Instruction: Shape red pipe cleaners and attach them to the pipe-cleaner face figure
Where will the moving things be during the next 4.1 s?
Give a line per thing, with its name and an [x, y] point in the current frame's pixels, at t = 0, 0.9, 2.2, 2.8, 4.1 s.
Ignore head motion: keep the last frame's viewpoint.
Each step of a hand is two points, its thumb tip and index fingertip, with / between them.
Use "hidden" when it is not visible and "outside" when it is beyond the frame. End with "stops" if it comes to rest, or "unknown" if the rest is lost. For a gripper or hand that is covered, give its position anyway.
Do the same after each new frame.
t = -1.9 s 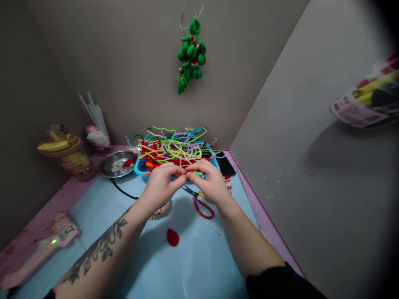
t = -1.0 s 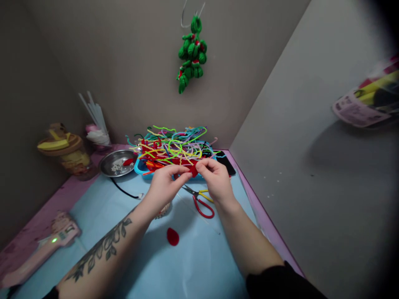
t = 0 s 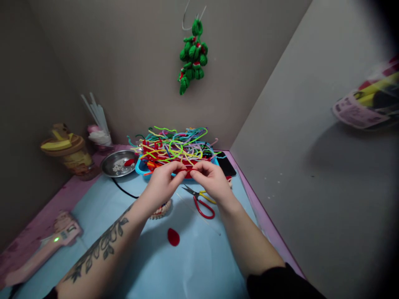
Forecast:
red pipe-cleaner teardrop piece: [188, 174] [192, 169] [183, 183] [188, 180] [193, 177]
left hand: [186, 172]/[188, 174] [187, 172]/[190, 173] [178, 175]/[184, 175] [183, 175]/[187, 174] [189, 175]/[193, 172]
right hand: [191, 171]/[193, 174] [197, 166]/[199, 169] [185, 182]/[184, 186] [189, 177]/[189, 181] [195, 173]/[195, 176]

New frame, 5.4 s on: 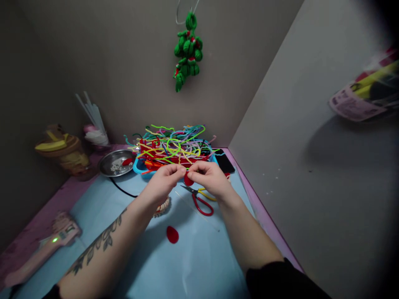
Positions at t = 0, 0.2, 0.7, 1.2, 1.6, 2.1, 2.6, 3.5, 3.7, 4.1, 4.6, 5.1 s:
red pipe-cleaner teardrop piece: [188, 179] [188, 178] [191, 173] [191, 167] [188, 167] [189, 171] [185, 169] [184, 167] [185, 167] [184, 167] [185, 166] [185, 169]
left hand: [189, 170]/[184, 178] [188, 168]/[185, 175] [186, 172]/[191, 169] [189, 170]/[189, 166] [189, 172]/[186, 178] [188, 176]/[184, 183] [191, 172]/[185, 170] [189, 170]/[182, 168] [189, 171]/[183, 169] [189, 172]/[184, 170] [187, 169]/[183, 167] [188, 174]/[185, 173]
right hand: [188, 175]/[190, 179] [189, 173]/[190, 177] [192, 169]/[192, 172] [193, 162]/[194, 166] [194, 160]/[194, 163] [192, 164]/[193, 168] [187, 165]/[188, 169] [190, 168]/[188, 165] [188, 168]/[188, 167] [187, 168]/[187, 169] stops

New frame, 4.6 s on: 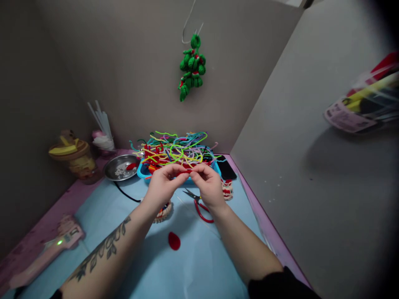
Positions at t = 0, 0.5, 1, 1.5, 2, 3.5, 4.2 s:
left hand: [191, 175]/[187, 173] [191, 179]/[189, 178] [191, 178]/[189, 178] [191, 178]/[189, 180] [189, 183]/[188, 184] [194, 177]/[187, 173] [188, 171]/[182, 169]

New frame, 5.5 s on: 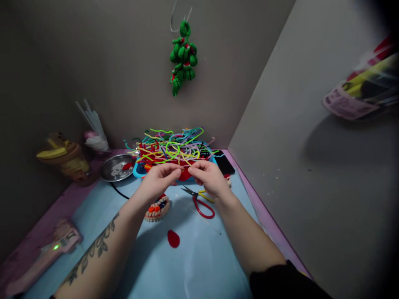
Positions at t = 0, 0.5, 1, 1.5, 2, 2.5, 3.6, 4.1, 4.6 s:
red pipe-cleaner teardrop piece: [184, 174] [181, 165] [182, 170] [179, 167] [180, 167] [181, 167] [180, 175] [180, 181] [182, 183]
left hand: [185, 173]/[185, 173] [183, 169]/[179, 165] [182, 169]/[176, 166] [180, 166]/[176, 165] [180, 166]/[175, 163] [182, 167]/[177, 166] [177, 172]/[179, 166] [177, 181]/[180, 172] [178, 181]/[182, 177]
right hand: [188, 168]/[192, 173] [182, 172]/[187, 176] [185, 174]/[190, 178] [181, 173]/[187, 178] [181, 172]/[185, 175] [184, 170]/[184, 173] [182, 175]/[184, 178] [181, 181]/[185, 184] [183, 181]/[185, 183]

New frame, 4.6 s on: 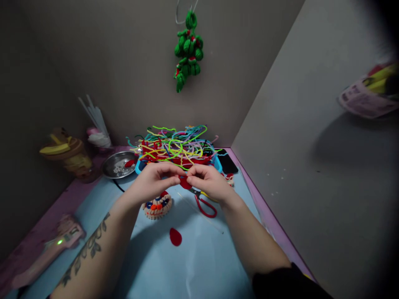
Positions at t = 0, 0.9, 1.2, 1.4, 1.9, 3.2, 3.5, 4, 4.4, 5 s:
red pipe-cleaner teardrop piece: [185, 182] [188, 179] [188, 179] [189, 177] [188, 174] [187, 174] [187, 175] [186, 178] [187, 176] [189, 181]
left hand: [182, 179]/[185, 176] [185, 178]/[189, 174] [185, 177]/[188, 175] [185, 175]/[188, 173] [184, 173]/[186, 171] [184, 171]/[185, 171] [186, 172]/[185, 179] [181, 178]/[181, 183] [183, 175]/[185, 177] [185, 175]/[185, 179]
right hand: [186, 180]/[188, 182] [190, 178]/[191, 180] [189, 177]/[191, 179] [190, 175]/[192, 177] [190, 173]/[190, 174] [189, 173]/[191, 177] [189, 174]/[190, 178] [189, 177]/[190, 182] [189, 176]/[190, 180] [187, 179]/[189, 182]

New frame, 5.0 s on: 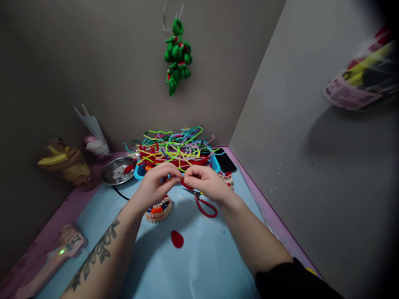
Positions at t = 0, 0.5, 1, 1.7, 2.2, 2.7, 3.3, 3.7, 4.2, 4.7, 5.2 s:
red pipe-cleaner teardrop piece: [185, 183] [185, 182] [185, 183] [186, 182] [188, 182] [188, 177] [186, 171] [187, 175] [187, 176] [186, 183] [189, 171]
left hand: [181, 177]/[181, 181] [181, 177]/[182, 181] [181, 176]/[183, 180] [182, 178]/[184, 181] [181, 176]/[185, 179] [182, 174]/[186, 174] [186, 172]/[186, 175] [186, 176]/[185, 182] [187, 176]/[184, 184] [186, 183]/[186, 190] [190, 177]/[187, 182]
right hand: [183, 181]/[186, 184] [183, 180]/[186, 184] [184, 179]/[187, 183] [184, 180]/[187, 184] [185, 179]/[188, 182] [187, 173]/[191, 178] [189, 165]/[188, 168] [189, 165]/[189, 170] [189, 166]/[189, 168] [185, 175]/[186, 178] [192, 161]/[193, 167]

